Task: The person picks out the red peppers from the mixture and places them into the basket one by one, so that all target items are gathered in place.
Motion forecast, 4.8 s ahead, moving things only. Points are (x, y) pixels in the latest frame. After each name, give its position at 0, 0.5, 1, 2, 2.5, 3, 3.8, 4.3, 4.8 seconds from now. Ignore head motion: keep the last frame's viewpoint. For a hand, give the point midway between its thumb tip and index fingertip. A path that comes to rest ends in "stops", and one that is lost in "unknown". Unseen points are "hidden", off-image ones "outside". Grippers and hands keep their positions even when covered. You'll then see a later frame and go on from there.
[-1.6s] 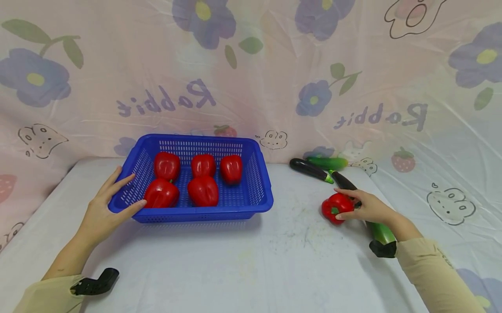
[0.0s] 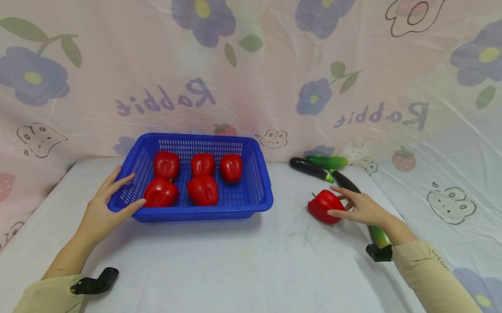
red bell pepper: (325, 207) (321, 206) (318, 206) (315, 206) (313, 200) (311, 193) (303, 186) (296, 178) (290, 170)
right hand: (335, 202) (326, 208) (321, 208) (319, 208) (318, 203) (316, 196) (307, 190) (301, 181) (294, 174)

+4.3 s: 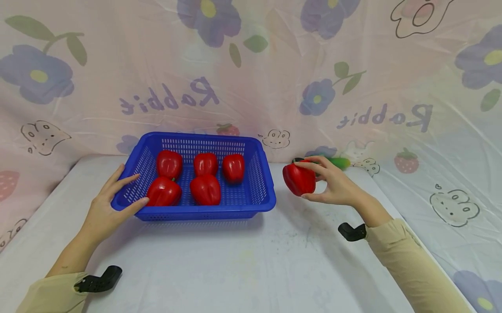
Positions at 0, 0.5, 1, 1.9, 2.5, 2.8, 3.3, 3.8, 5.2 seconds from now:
red bell pepper: (299, 178) (292, 171) (283, 165) (258, 163) (248, 170) (245, 172) (241, 179) (238, 187) (237, 193)
right hand: (303, 182) (296, 175) (287, 169) (260, 166) (249, 171) (246, 174) (241, 182) (238, 189) (237, 195)

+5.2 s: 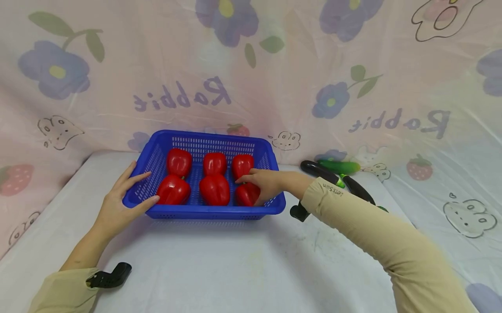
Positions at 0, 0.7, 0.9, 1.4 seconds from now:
right hand: (247, 196) (247, 179) (248, 178) (254, 177)

